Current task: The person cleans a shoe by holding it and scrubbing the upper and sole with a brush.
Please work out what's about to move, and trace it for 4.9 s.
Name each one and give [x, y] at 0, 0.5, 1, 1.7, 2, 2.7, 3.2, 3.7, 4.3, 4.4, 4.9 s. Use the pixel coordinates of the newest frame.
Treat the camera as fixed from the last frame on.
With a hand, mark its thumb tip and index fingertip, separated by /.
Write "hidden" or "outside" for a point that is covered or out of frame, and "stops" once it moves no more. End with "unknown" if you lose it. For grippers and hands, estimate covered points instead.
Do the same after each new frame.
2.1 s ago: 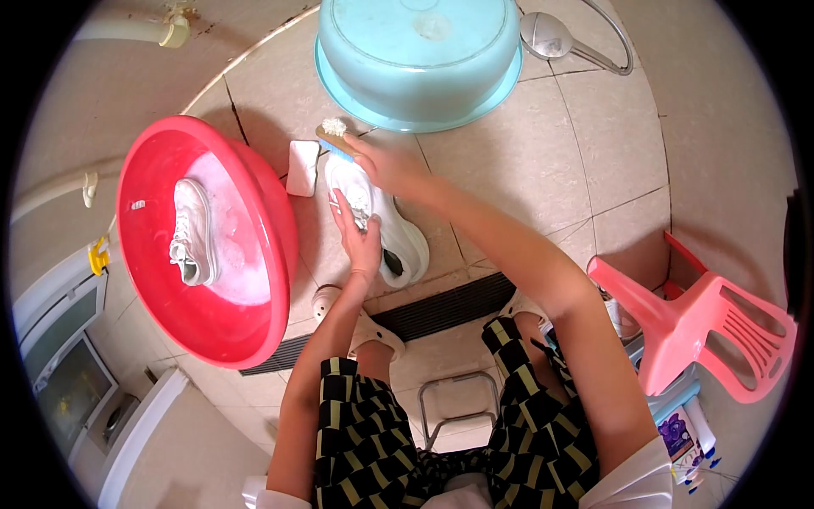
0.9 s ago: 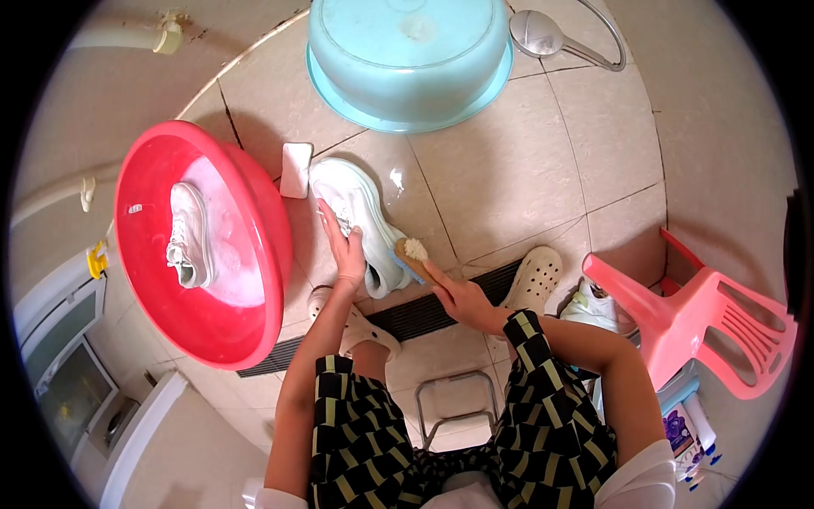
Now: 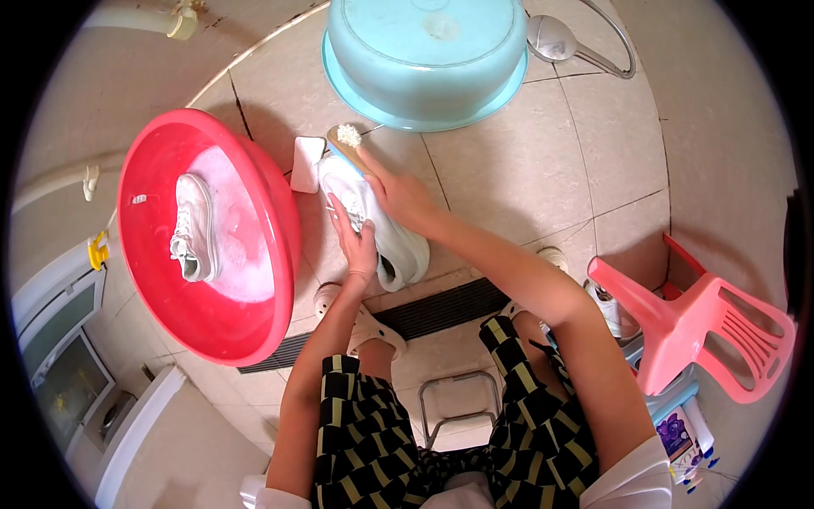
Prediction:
white sneaker: [376, 221] [377, 218] [379, 211] [391, 199] [388, 201] [388, 198] stops
wooden scrub brush with blue bristles: [354, 153] [388, 181] [420, 217] [430, 218] [404, 187] [389, 165] [421, 210] [423, 217] [388, 165] [383, 156] [409, 187]
left hand: [369, 223]/[330, 194] [370, 221]/[331, 193] [379, 214]/[337, 186] [382, 191]/[355, 166] [380, 194]/[353, 166] [373, 191]/[345, 166] stops
right hand: [371, 180]/[365, 150] [400, 207]/[397, 175] [430, 245]/[428, 214] [438, 246]/[437, 218] [415, 214]/[414, 182] [404, 186]/[399, 156] [437, 237]/[432, 206] [438, 245]/[434, 213] [405, 190]/[401, 161] [399, 180]/[395, 152] [422, 213]/[418, 184]

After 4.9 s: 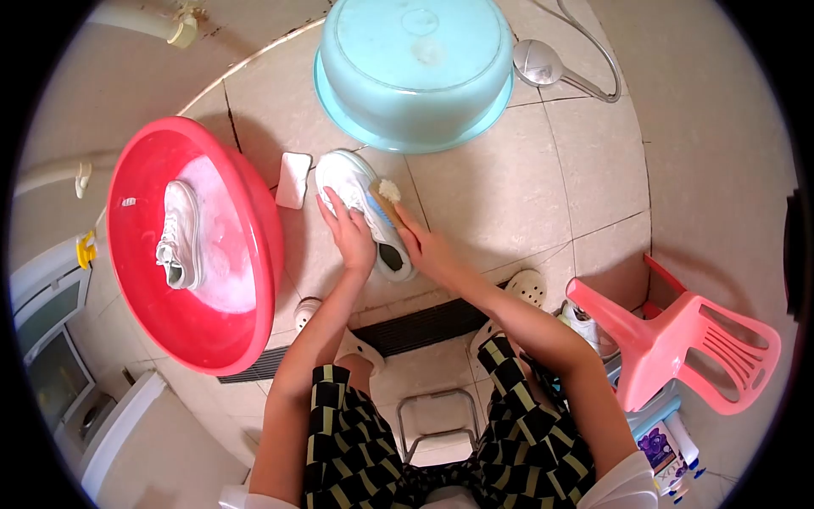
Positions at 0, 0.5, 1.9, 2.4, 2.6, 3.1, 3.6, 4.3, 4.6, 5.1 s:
white sneaker: [365, 214] [365, 215] [365, 214] [366, 214] [367, 214] [367, 214] [368, 214] [352, 233] [356, 231] [345, 236]
wooden scrub brush with blue bristles: [390, 207] [425, 264] [385, 206] [421, 256] [422, 256] [400, 217] [376, 168] [395, 254] [411, 278] [367, 234]
right hand: [402, 234]/[399, 205] [440, 290]/[435, 258] [397, 230]/[395, 198] [434, 283]/[430, 252] [431, 283]/[430, 252] [409, 240]/[410, 213] [386, 193]/[387, 169] [412, 278]/[408, 247] [427, 302]/[420, 273] [385, 265]/[381, 233]

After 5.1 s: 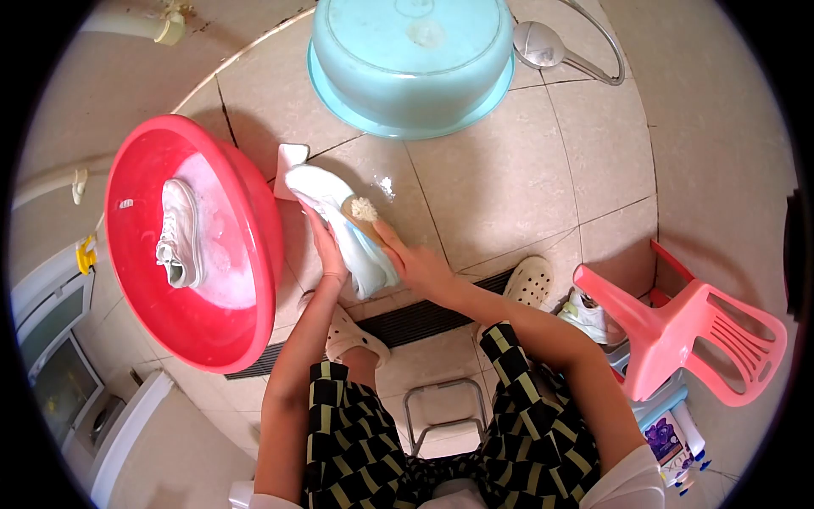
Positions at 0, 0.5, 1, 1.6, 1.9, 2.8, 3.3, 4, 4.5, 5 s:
white sneaker: [346, 227] [359, 220] [367, 221] [367, 219] [365, 225] [369, 217] [364, 218] [357, 207] [372, 215] [374, 216]
wooden scrub brush with blue bristles: [368, 224] [377, 203] [382, 211] [369, 205] [333, 173] [411, 243] [381, 215] [335, 187] [401, 234] [384, 204]
left hand: [332, 217]/[300, 199] [344, 213]/[317, 191] [367, 229]/[346, 204] [370, 221]/[347, 198] [371, 224]/[357, 205] [362, 213]/[356, 200] [363, 217]/[356, 197] [359, 219]/[346, 196] [366, 221]/[351, 199] [371, 220]/[366, 221]
right hand: [387, 255]/[382, 222] [391, 233]/[387, 200] [402, 241]/[395, 210] [388, 237]/[378, 204] [365, 215]/[345, 172] [431, 280]/[419, 242] [406, 241]/[387, 216] [367, 220]/[340, 188] [426, 262]/[406, 234] [405, 238]/[396, 202]

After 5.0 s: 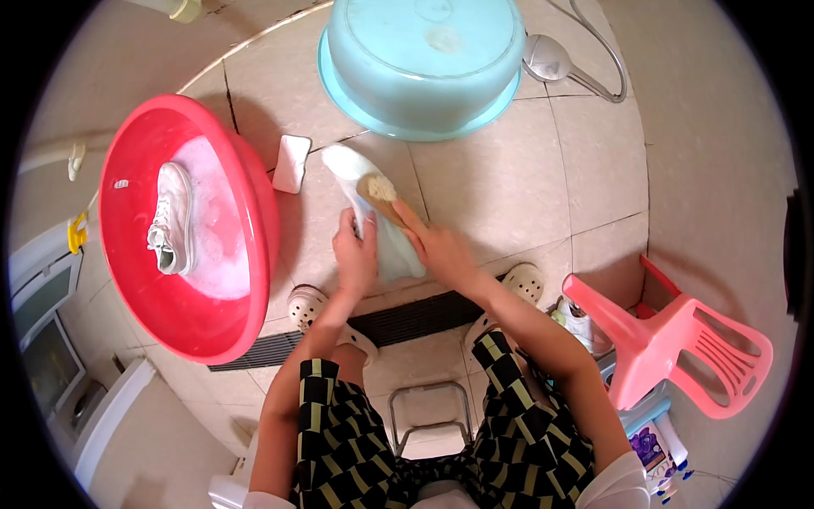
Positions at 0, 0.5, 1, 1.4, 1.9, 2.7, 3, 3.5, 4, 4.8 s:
white sneaker: [374, 214] [377, 204] [381, 198] [377, 197] [372, 199] [380, 189] [377, 191] [375, 194] [380, 192] [383, 190]
wooden scrub brush with blue bristles: [385, 202] [422, 230] [442, 242] [411, 191] [409, 202] [416, 230] [379, 186] [337, 140] [378, 184] [398, 176]
left hand: [371, 218]/[365, 218] [370, 199]/[364, 199] [377, 194]/[368, 192] [377, 192]/[367, 191] [363, 190]/[363, 189] [374, 201]/[371, 187] [369, 201]/[368, 183] [369, 202]/[366, 188] [377, 201]/[372, 187] [383, 195]/[376, 186]
right hand: [404, 237]/[398, 201] [439, 258]/[433, 226] [456, 270]/[454, 239] [422, 224]/[422, 189] [423, 232]/[419, 198] [431, 260]/[429, 227] [398, 219]/[392, 184] [375, 180]/[347, 138] [407, 219]/[390, 185] [414, 211]/[410, 177]

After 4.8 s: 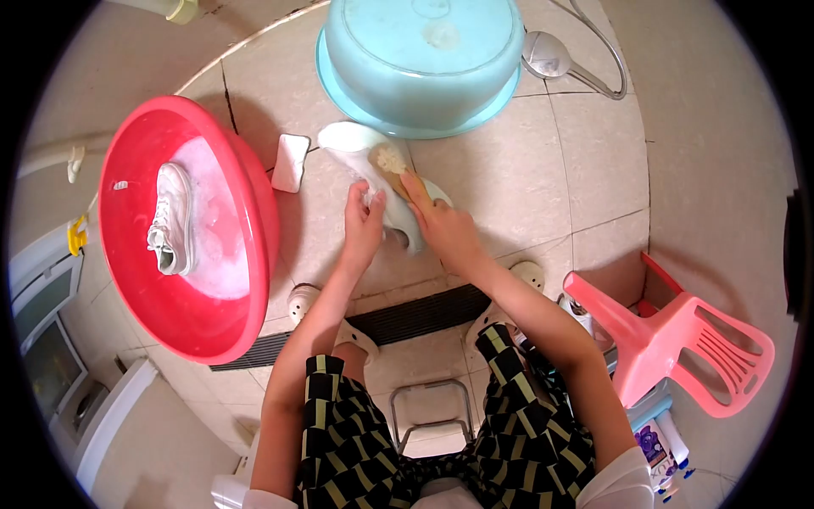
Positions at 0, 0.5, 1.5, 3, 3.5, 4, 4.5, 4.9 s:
white sneaker: [382, 188] [378, 191] [382, 193] [388, 200] [384, 205] [381, 209] stops
wooden scrub brush with blue bristles: [397, 174] [372, 156] [419, 201] [397, 158] [412, 204] [414, 221] [398, 178] [372, 147]
left hand: [382, 194]/[375, 184] [386, 195]/[383, 196] [383, 190]/[389, 190] [394, 194]/[395, 200] [387, 198]/[385, 209] [380, 202]/[384, 212] [378, 202]/[375, 215] [373, 205]/[373, 217]
right hand: [413, 210]/[409, 175] [392, 194]/[384, 158] [436, 231]/[429, 197] [406, 188]/[405, 154] [423, 234]/[422, 200] [423, 251]/[426, 218] [403, 206]/[406, 172] [386, 179]/[384, 146]

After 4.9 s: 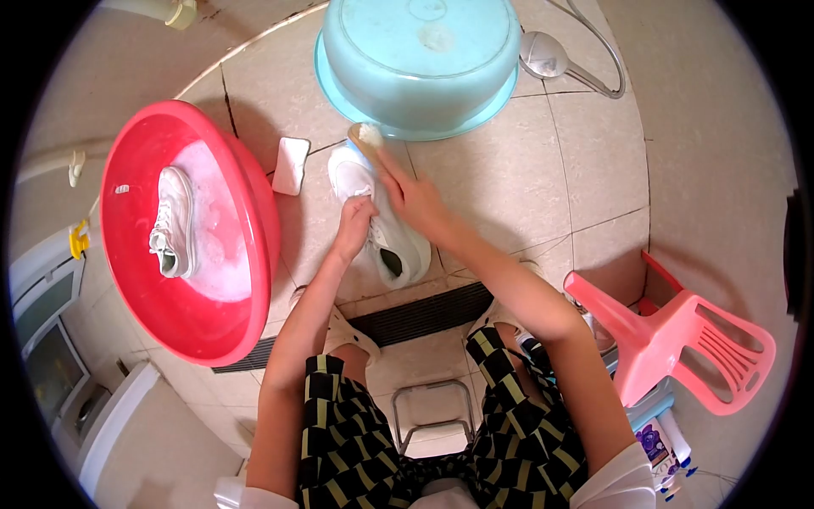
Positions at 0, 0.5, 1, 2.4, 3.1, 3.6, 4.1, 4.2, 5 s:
white sneaker: [379, 215] [373, 215] [371, 218] [368, 214] [370, 215] [367, 216] [362, 211] [361, 208] [370, 206]
wooden scrub brush with blue bristles: [371, 150] [404, 225] [417, 254] [375, 187] [419, 247] [408, 235] [371, 183] [368, 179] [447, 254]
left hand: [373, 207]/[373, 219] [365, 211]/[366, 220] [365, 212]/[363, 222] [364, 205]/[365, 216] [359, 210]/[359, 218] [358, 211]/[359, 219] [355, 202]/[360, 208] [355, 198]/[361, 204] [361, 196]/[365, 205]
right hand: [386, 181]/[384, 148] [422, 253]/[414, 221] [434, 283]/[429, 250] [392, 217]/[386, 183] [435, 277]/[430, 243] [425, 263]/[420, 230] [389, 207]/[383, 177] [386, 201]/[379, 173] [465, 280]/[456, 248]

